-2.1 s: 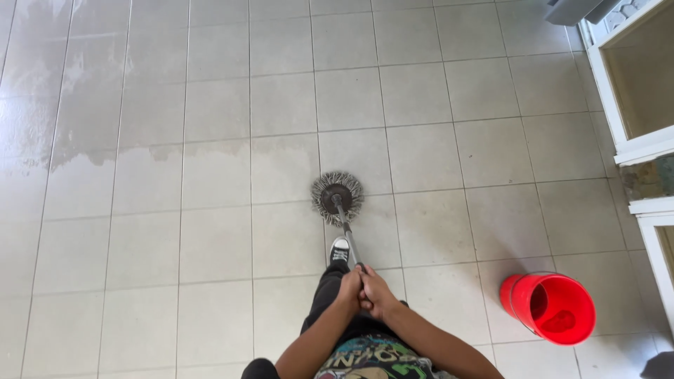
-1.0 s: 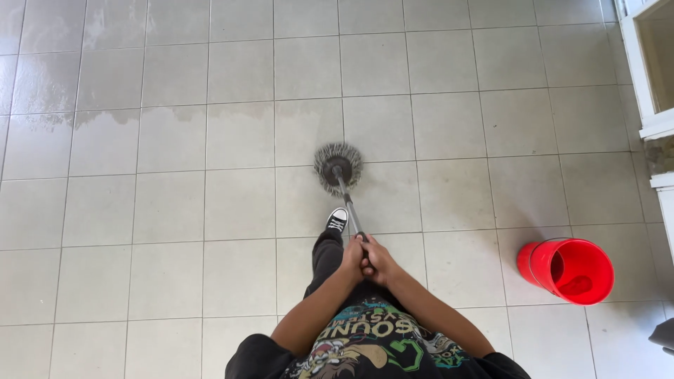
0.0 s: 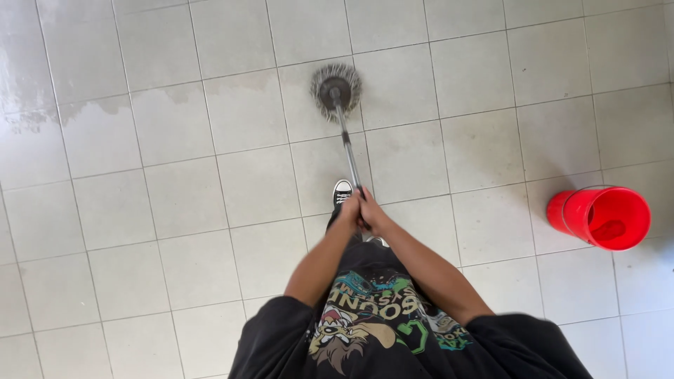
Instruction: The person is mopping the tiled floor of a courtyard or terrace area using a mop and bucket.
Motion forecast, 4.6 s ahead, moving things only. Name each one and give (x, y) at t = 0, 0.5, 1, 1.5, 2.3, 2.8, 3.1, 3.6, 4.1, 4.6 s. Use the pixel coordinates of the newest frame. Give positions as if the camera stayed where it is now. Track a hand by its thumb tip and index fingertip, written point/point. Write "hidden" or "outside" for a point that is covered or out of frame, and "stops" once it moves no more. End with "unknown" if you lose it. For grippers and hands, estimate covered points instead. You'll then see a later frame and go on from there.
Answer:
round-headed grey spin mop: (344, 135) (334, 163) (306, 96) (310, 188) (272, 82) (282, 179) (271, 168) (253, 131) (248, 194) (204, 108)
right hand: (357, 193)/(361, 189) (354, 226)/(358, 219) (320, 146)/(326, 141) (334, 242)/(337, 232) (287, 124)/(293, 118) (302, 235)/(309, 227) (286, 222)/(294, 213) (269, 185)/(278, 179) (268, 247)/(275, 234) (223, 150)/(220, 147)

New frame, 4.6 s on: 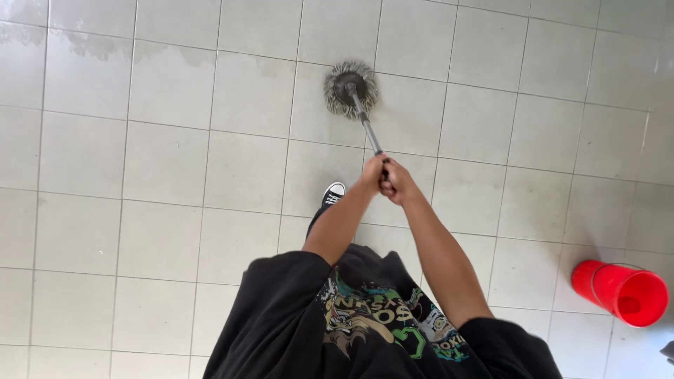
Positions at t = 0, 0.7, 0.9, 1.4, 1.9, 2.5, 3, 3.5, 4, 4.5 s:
round-headed grey spin mop: (364, 118) (333, 206) (330, 195) (319, 105) (320, 105) (318, 129) (310, 168) (315, 115) (307, 157) (294, 173)
left hand: (378, 148)/(382, 157) (346, 245)/(351, 251) (339, 236)/(344, 243) (331, 145)/(337, 156) (332, 139)/(337, 151) (320, 162)/(324, 173) (314, 204)/(318, 216) (323, 158)/(324, 171) (316, 199)/(318, 202) (309, 216)/(311, 225)
right hand: (381, 166)/(379, 162) (350, 272)/(353, 258) (341, 262)/(347, 248) (329, 146)/(333, 147) (358, 122)/(377, 96) (353, 174)/(339, 174) (336, 231)/(327, 228) (327, 178)/(318, 175) (323, 220)/(315, 217) (312, 239)/(305, 236)

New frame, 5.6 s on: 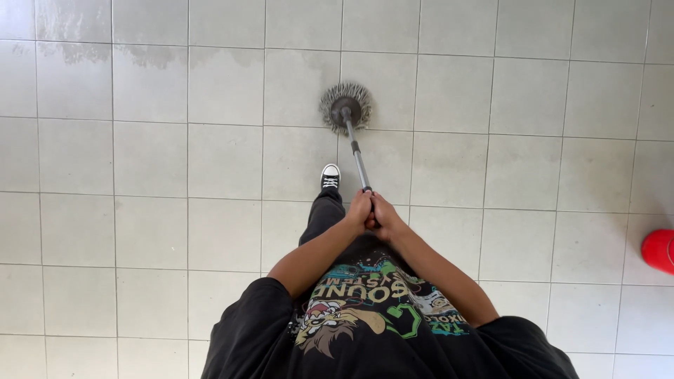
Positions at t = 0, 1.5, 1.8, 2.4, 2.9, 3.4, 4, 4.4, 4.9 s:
round-headed grey spin mop: (355, 145) (314, 138) (285, 77) (274, 112) (260, 128) (230, 51) (228, 141) (196, 77) (171, 85)
left hand: (367, 190)/(365, 190) (333, 182)/(340, 191) (302, 131)/(309, 136) (289, 166)/(297, 176) (281, 176)/(289, 187) (245, 107)/(251, 108) (251, 185)/(262, 198) (223, 130)/(233, 141) (195, 141)/(208, 152)
right hand: (379, 205)/(374, 202) (343, 195)/(341, 191) (302, 136)/(301, 132) (287, 174)/(287, 169) (284, 184)/(285, 180) (231, 108)/(235, 106) (252, 194)/(256, 188) (209, 129)/(217, 127) (173, 140)/(182, 137)

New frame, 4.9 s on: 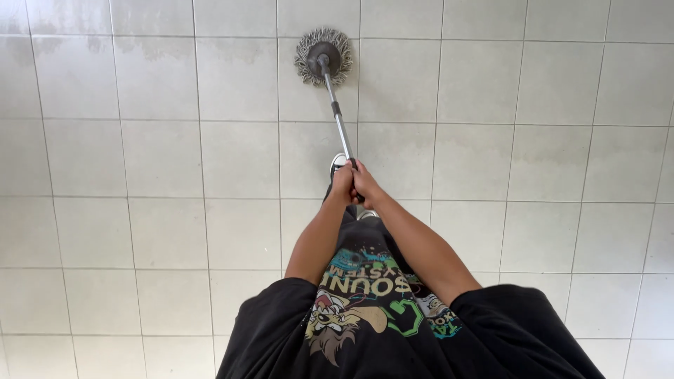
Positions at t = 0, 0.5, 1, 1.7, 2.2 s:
round-headed grey spin mop: (336, 107) (336, 171) (269, 114) (268, 183) (259, 154)
left hand: (349, 163)/(356, 172) (354, 214)/(363, 221) (292, 164)/(300, 173) (287, 222)/(297, 229) (273, 167)/(278, 182)
right hand: (353, 169)/(354, 164) (364, 227)/(364, 218) (288, 174)/(293, 169) (285, 239)/(290, 229) (271, 175)/(277, 167)

